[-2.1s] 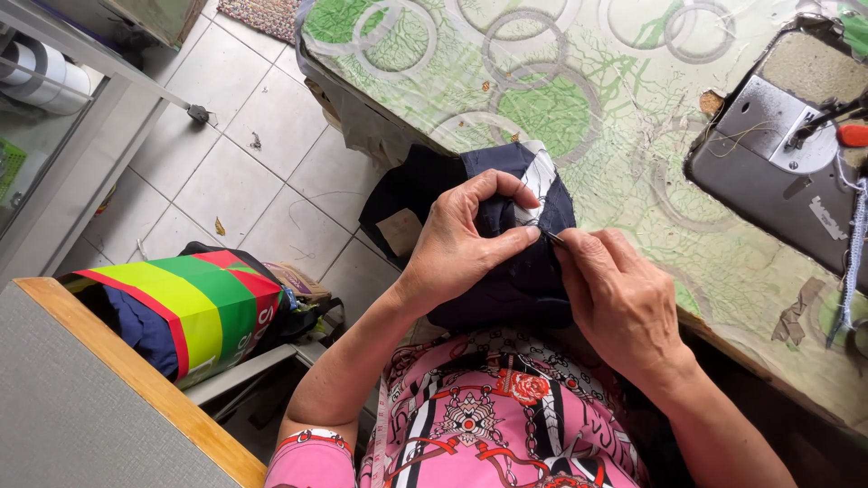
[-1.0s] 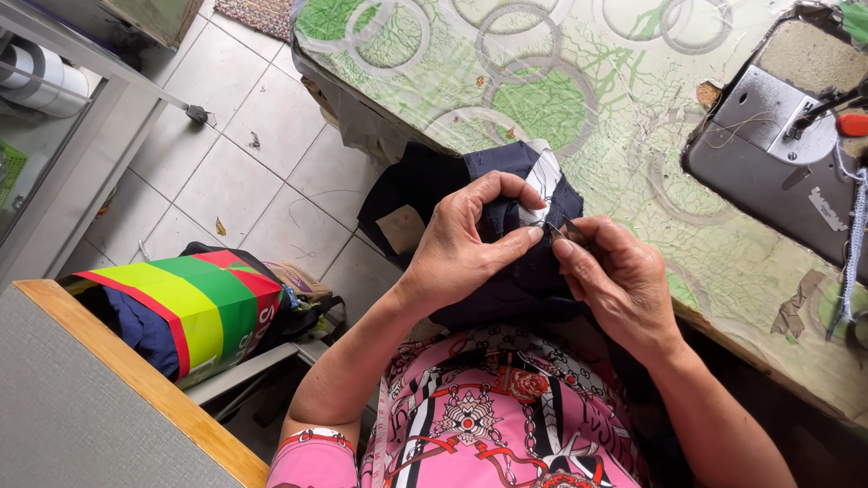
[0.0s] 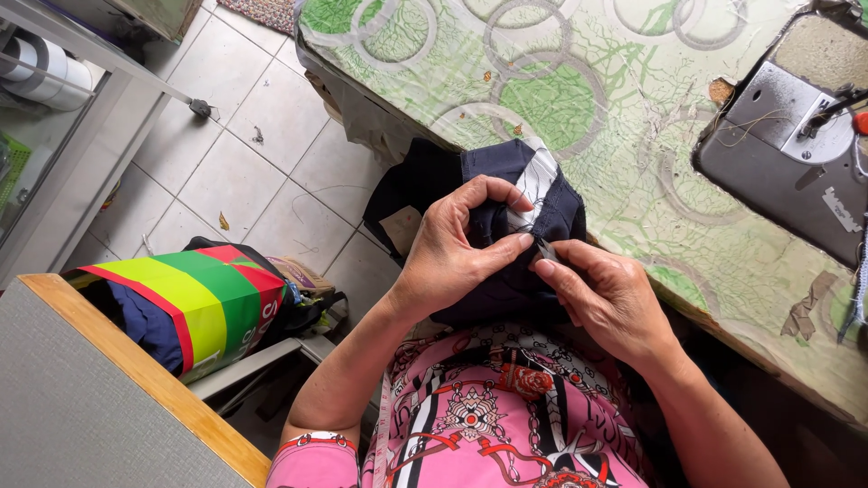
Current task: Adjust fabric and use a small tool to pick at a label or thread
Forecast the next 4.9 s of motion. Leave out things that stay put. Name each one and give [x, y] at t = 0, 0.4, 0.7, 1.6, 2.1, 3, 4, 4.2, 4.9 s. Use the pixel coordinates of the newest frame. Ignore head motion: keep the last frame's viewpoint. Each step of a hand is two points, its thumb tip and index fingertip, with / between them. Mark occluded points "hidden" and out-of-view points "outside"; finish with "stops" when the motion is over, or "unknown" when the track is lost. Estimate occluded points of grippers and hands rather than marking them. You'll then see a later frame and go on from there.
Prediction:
navy garment with white lining: [507, 255] [508, 258] [506, 255] [480, 276] [488, 288] [496, 296] stops
small black thread snips: [549, 253] [550, 251] [576, 266] [561, 250] [554, 278] [537, 279] [535, 274] [562, 281] [559, 269]
left hand: [530, 240]/[526, 207] [530, 239]/[528, 208] [520, 235]/[525, 214] [499, 258]/[505, 238] [510, 267]/[510, 254] [519, 272]/[521, 262] [518, 278]/[521, 269] [517, 278]/[519, 269] [507, 286]/[512, 263]
right hand: [546, 266]/[539, 266] [550, 263]/[544, 263] [541, 259]/[555, 237] [528, 258]/[518, 253] [521, 273]/[517, 265] [544, 287]/[538, 274] [545, 286]/[538, 262] [532, 282]/[543, 269] [528, 277]/[542, 273]

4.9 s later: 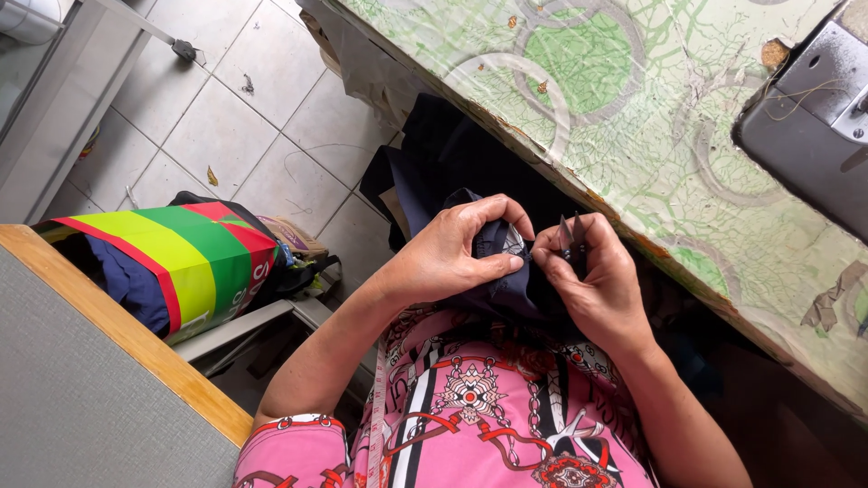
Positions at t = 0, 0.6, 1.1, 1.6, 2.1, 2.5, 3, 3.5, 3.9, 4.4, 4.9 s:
small black thread snips: [574, 247] [582, 257] [547, 264] [544, 261] [539, 259] [578, 277] [569, 277] [568, 279] [567, 281] [583, 261] [554, 262]
left hand: [518, 264]/[526, 239] [520, 261]/[529, 228] [525, 259]/[534, 226] [529, 256]/[535, 229] [528, 261]/[534, 235] [523, 264]/[530, 232] [526, 266]/[530, 239] [524, 261]/[535, 227] [523, 266]/[534, 227] [534, 260]/[541, 236] [536, 255]/[541, 247]
right hand: [539, 254]/[555, 251] [564, 262]/[577, 247] [555, 277]/[548, 263] [549, 273]/[542, 251] [551, 283]/[549, 260] [545, 274]/[551, 244] [545, 262]/[549, 258] [535, 267]/[540, 256] [540, 270]/[544, 264] [547, 260]/[548, 262] [553, 276]/[551, 260]

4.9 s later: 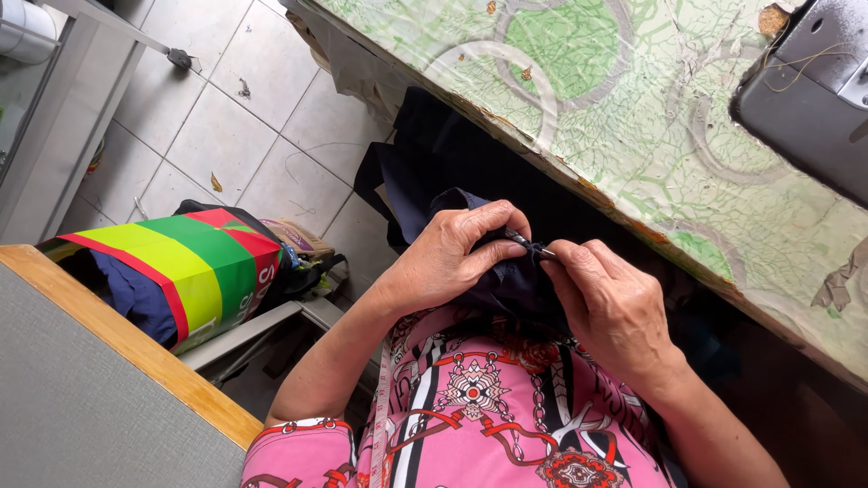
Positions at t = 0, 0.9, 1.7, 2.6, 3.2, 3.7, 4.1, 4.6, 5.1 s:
navy garment with white lining: [502, 274] [501, 277] [503, 279] [504, 284] [506, 284] [507, 283] [521, 279] [522, 261] [518, 262]
small black thread snips: [547, 253] [543, 260] [550, 266] [559, 274] [574, 278] [591, 267] [565, 280] [562, 263] [556, 259]
left hand: [526, 247]/[531, 239] [529, 253]/[535, 245] [531, 255]/[537, 251] [537, 265]/[542, 260] [531, 262]/[541, 231] [535, 262]/[541, 228] [544, 260]/[547, 228] [548, 257]/[556, 234] [542, 254]/[561, 244]
right hand: [546, 268]/[543, 252] [553, 269]/[545, 256] [546, 277]/[546, 264] [549, 274]/[544, 275] [542, 259]/[544, 246] [553, 255]/[563, 247] [552, 287]/[548, 285] [555, 269]/[549, 272] [549, 265]/[546, 280]

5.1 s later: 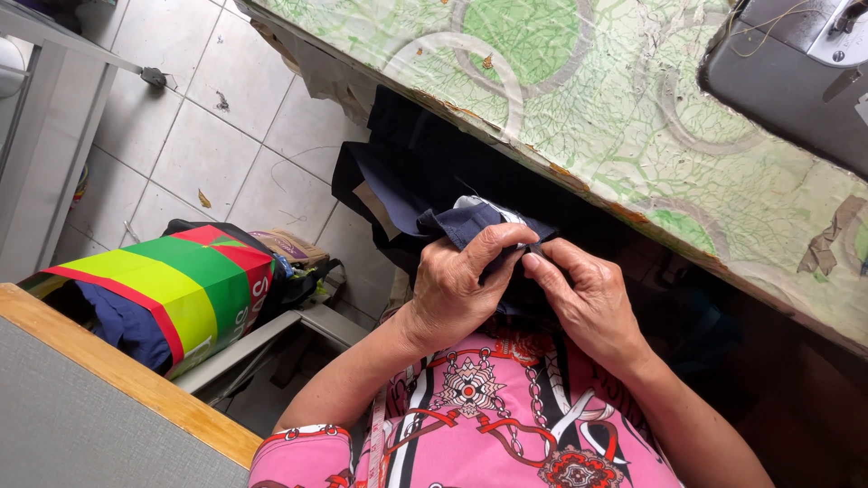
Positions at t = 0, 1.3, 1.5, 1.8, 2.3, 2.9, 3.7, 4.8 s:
navy garment with white lining: [496, 258] [489, 257] [490, 257] [489, 258] [490, 275] [498, 278] [496, 279] [495, 284]
small black thread snips: [536, 251] [539, 266] [542, 268] [568, 270] [570, 251] [588, 241] [579, 246] [524, 252]
left hand: [519, 248]/[535, 237] [520, 258]/[522, 223] [516, 259]/[525, 225] [511, 261]/[523, 214] [511, 264]/[516, 216] [517, 263]/[519, 217] [510, 256]/[524, 238] [514, 260]/[528, 230]
right hand: [529, 258]/[528, 272] [533, 264]/[542, 295] [535, 269]/[538, 293] [525, 257]/[524, 241] [535, 253]/[532, 258] [548, 239]/[546, 239] [547, 253]/[558, 230] [532, 260]/[534, 252]

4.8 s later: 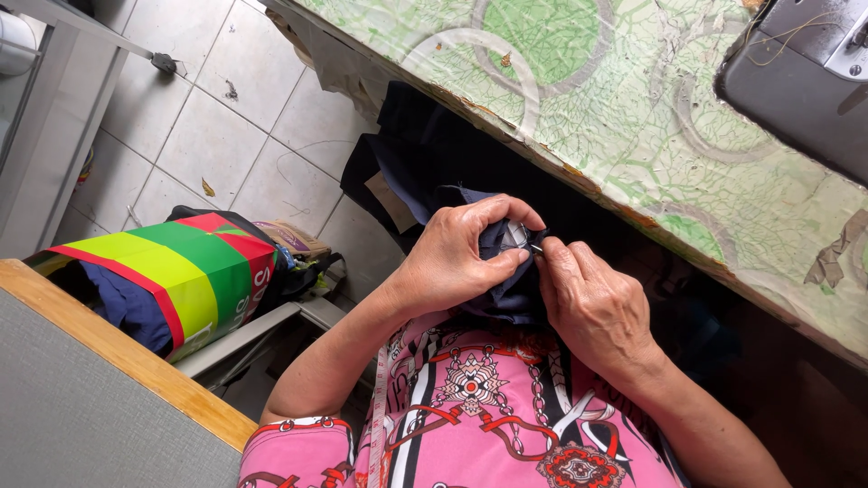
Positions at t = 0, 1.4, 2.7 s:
small black thread snips: [534, 249] [606, 251] [554, 264]
left hand: [524, 256]/[540, 227] [537, 270]/[541, 233] [521, 266]/[540, 249]
right hand: [542, 257]/[544, 249] [560, 262]/[568, 257] [548, 275]/[551, 258]

